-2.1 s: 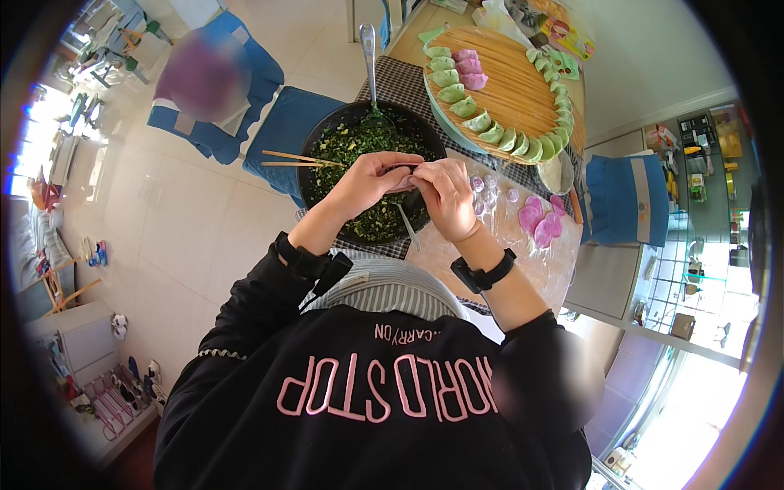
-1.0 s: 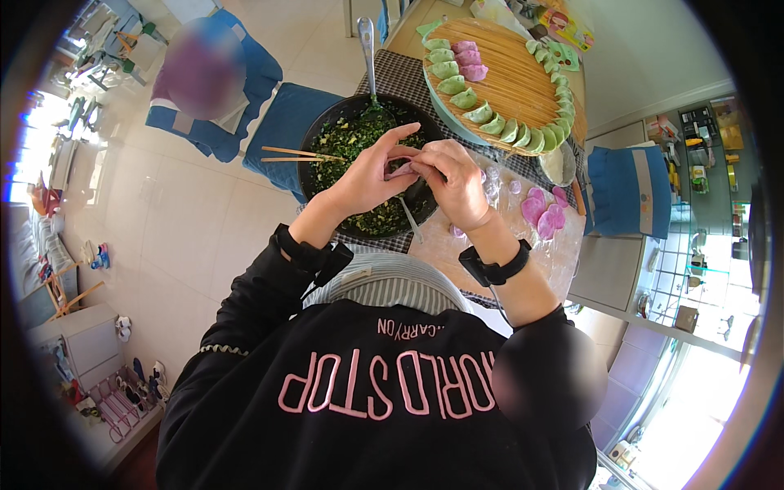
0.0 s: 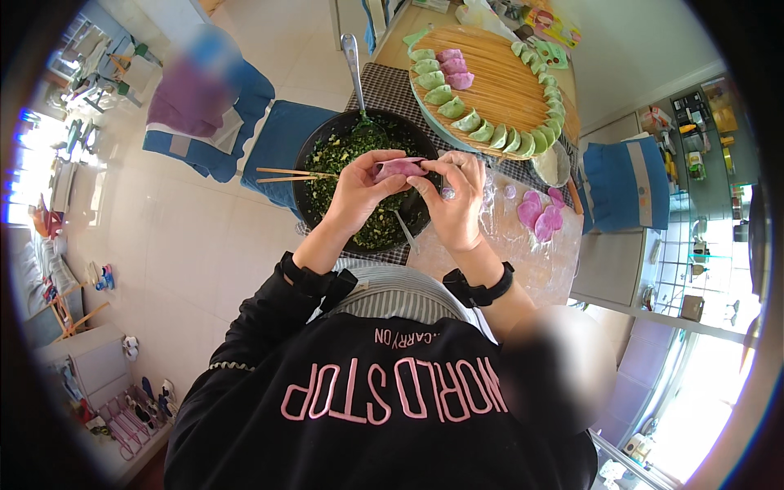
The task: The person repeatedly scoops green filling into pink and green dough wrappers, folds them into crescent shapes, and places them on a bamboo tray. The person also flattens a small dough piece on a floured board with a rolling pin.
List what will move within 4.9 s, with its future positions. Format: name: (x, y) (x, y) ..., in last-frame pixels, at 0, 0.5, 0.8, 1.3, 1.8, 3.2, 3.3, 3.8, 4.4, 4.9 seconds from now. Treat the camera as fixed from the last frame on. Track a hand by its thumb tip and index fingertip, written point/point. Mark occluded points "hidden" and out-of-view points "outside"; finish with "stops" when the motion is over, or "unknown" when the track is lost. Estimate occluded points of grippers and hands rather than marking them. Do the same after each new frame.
pink dumpling: (399, 169) (412, 172) (419, 178) (405, 175) (411, 167) (427, 172) (428, 172) (442, 154) (436, 164) (447, 173)
left hand: (402, 176)/(403, 153) (408, 179)/(413, 160) (419, 184)/(422, 168) (417, 184)/(410, 159) (429, 160)/(433, 158) (416, 149)/(437, 152) (422, 142)/(443, 132) (440, 176)/(442, 139) (445, 189)/(447, 154) (443, 189)/(449, 161)
right hand: (410, 181)/(427, 162) (402, 189)/(446, 142) (399, 179)/(407, 152) (424, 161)/(407, 165) (425, 160)/(407, 171) (420, 159)/(411, 166) (431, 150)/(420, 159) (433, 174)/(440, 131) (428, 183)/(425, 159) (435, 181)/(440, 139)

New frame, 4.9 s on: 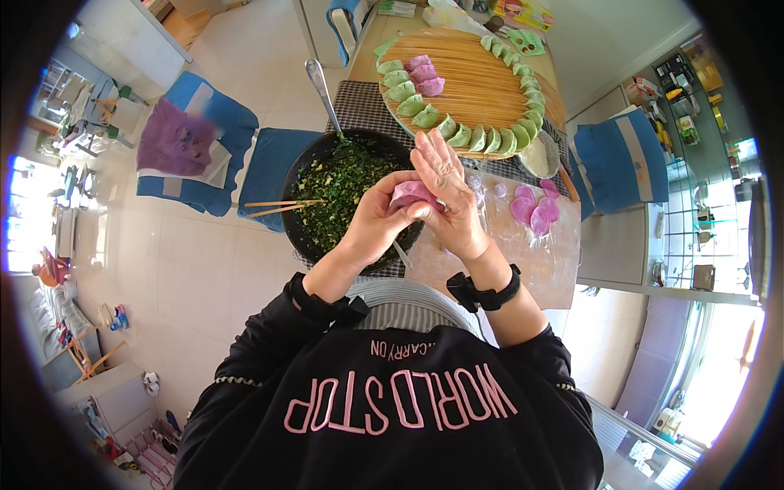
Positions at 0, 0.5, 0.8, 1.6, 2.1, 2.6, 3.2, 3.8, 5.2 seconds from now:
pink dumpling: (413, 195) (414, 195) (418, 200) (493, 261) (501, 222) (442, 100) stops
pink dumpling wrapper: (540, 219) (540, 219) (540, 219) (540, 219) (540, 219) hidden hidden (534, 226) (334, 228)
left hand: (420, 205)/(424, 176) (421, 199)/(429, 173) (423, 200)/(432, 174) (339, 187)/(368, 191) (327, 195)/(351, 197) (297, 215)/(318, 210) (294, 196)/(316, 194) (310, 189)/(327, 186) (335, 213)/(343, 207)
right hand: (409, 200)/(407, 157) (412, 208)/(420, 153) (419, 207)/(421, 161) (490, 259)/(493, 251) (491, 210)/(489, 213) (442, 83)/(457, 99) (440, 110)/(457, 104) (537, 220)/(548, 222) (415, 258)/(395, 251)

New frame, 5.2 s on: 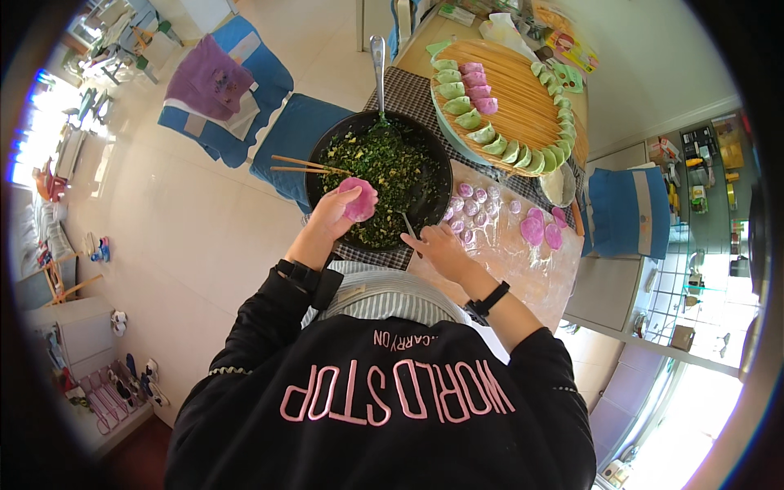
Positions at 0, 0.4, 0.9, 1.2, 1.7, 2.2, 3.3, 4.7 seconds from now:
pink dumpling wrapper: (356, 200) (335, 201) (344, 197) (370, 199) (409, 168) (398, 181) (363, 179) (416, 194)
small metal spoon: (409, 228) (423, 188) (435, 214) (444, 205) (426, 193) (428, 188) (409, 216) (401, 248)
left hand: (359, 187)/(367, 183) (339, 189)/(345, 184) (335, 182)/(351, 179) (362, 179)/(374, 182) (394, 153)/(404, 154) (384, 161)/(400, 165) (356, 165)/(373, 163) (415, 183)/(430, 176)
right hand: (424, 249)/(407, 237) (429, 195)/(425, 187) (452, 207)/(443, 209) (463, 202)/(451, 202) (433, 219)/(430, 201) (443, 210)/(438, 196) (432, 240)/(420, 226) (421, 198)/(426, 194)

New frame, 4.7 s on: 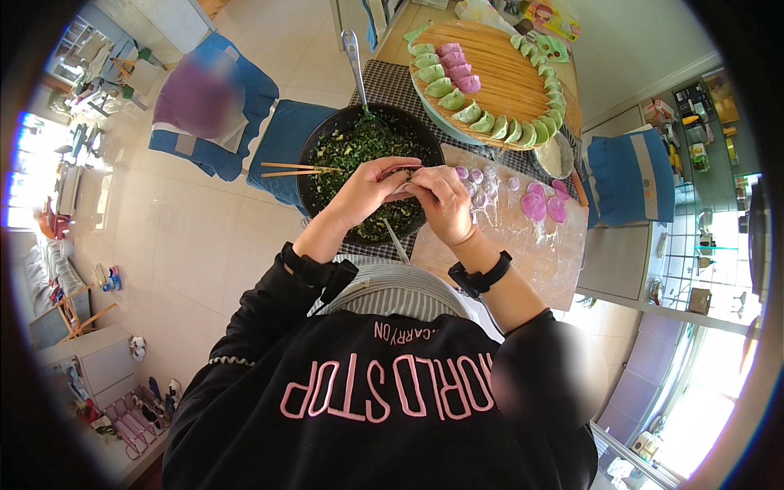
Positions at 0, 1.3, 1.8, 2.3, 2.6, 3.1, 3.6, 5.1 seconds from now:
pink dumpling wrapper: (403, 181) (408, 173) (407, 176) (405, 178) (401, 177) (408, 166) (428, 171) (420, 166)
left hand: (404, 171)/(418, 162) (416, 186)/(423, 160) (417, 188)/(420, 140) (419, 195)/(425, 149) (413, 191)/(415, 165) (411, 171)/(412, 151) (425, 176)/(429, 159) (437, 156)/(446, 145)
right hand: (411, 186)/(415, 180) (415, 169)/(422, 155) (414, 176)/(418, 164) (415, 183)/(410, 172) (408, 189)/(410, 160) (425, 172)/(432, 167) (412, 174)/(412, 146) (437, 155)/(416, 171)

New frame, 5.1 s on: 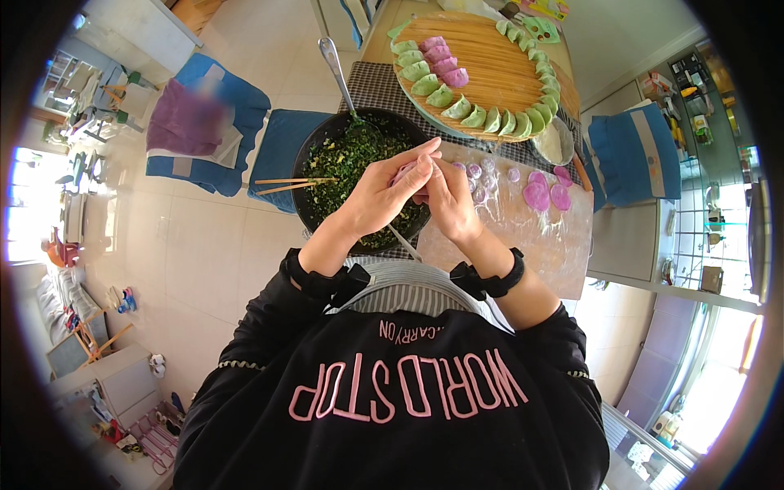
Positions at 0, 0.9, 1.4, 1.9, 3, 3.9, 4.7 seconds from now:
pink dumpling wrapper: (409, 173) (414, 196) (412, 199) (425, 156) (424, 168) (512, 228) (494, 90)
left hand: (425, 163)/(435, 147) (408, 160)/(435, 157) (407, 164)/(433, 159) (420, 162)/(432, 141) (423, 174)/(430, 142) (364, 153)/(393, 157) (343, 164)/(367, 162)
right hand: (425, 160)/(406, 177) (418, 167)/(406, 175) (417, 167)/(406, 182) (420, 153)/(418, 117) (432, 169)/(425, 134) (505, 227)/(510, 217) (491, 85)/(495, 96)

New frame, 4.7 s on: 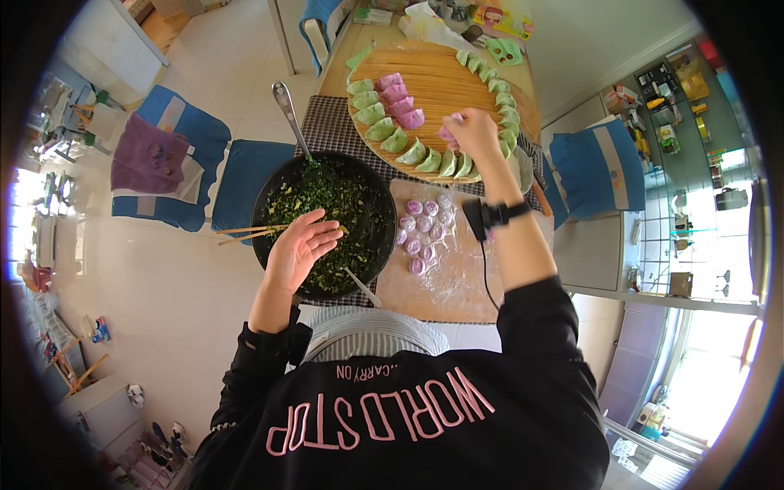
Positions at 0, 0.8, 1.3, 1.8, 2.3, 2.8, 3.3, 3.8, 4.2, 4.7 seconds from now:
pink dumpling wrapper: (451, 130) (428, 129) stops
pink dumpling wrapper: hidden hidden (492, 226) (522, 207) (338, 240) (279, 253) (276, 253) (331, 247) (339, 219) (325, 229)
small metal spoon: (361, 287) (361, 287) (361, 287) (361, 287) (361, 287) (379, 233) (380, 256) (380, 230) (355, 237) (354, 230)
left hand: (299, 218)/(323, 212) (276, 211)/(300, 206) (298, 219)/(320, 215) (335, 225)/(340, 214) (330, 219)/(346, 212) (271, 230)/(287, 221) (264, 232)/(281, 221) (325, 218)/(338, 212) (328, 192)/(343, 189) (315, 200)/(330, 197)
right hand: (447, 124)/(452, 134) (482, 106)/(481, 127) (491, 222)/(505, 213) (498, 209)/(504, 207) (385, 251)/(380, 241) (386, 250)/(382, 241) (390, 246)/(384, 251) (392, 229)/(386, 224) (367, 258)/(357, 241) (374, 249)/(364, 233)

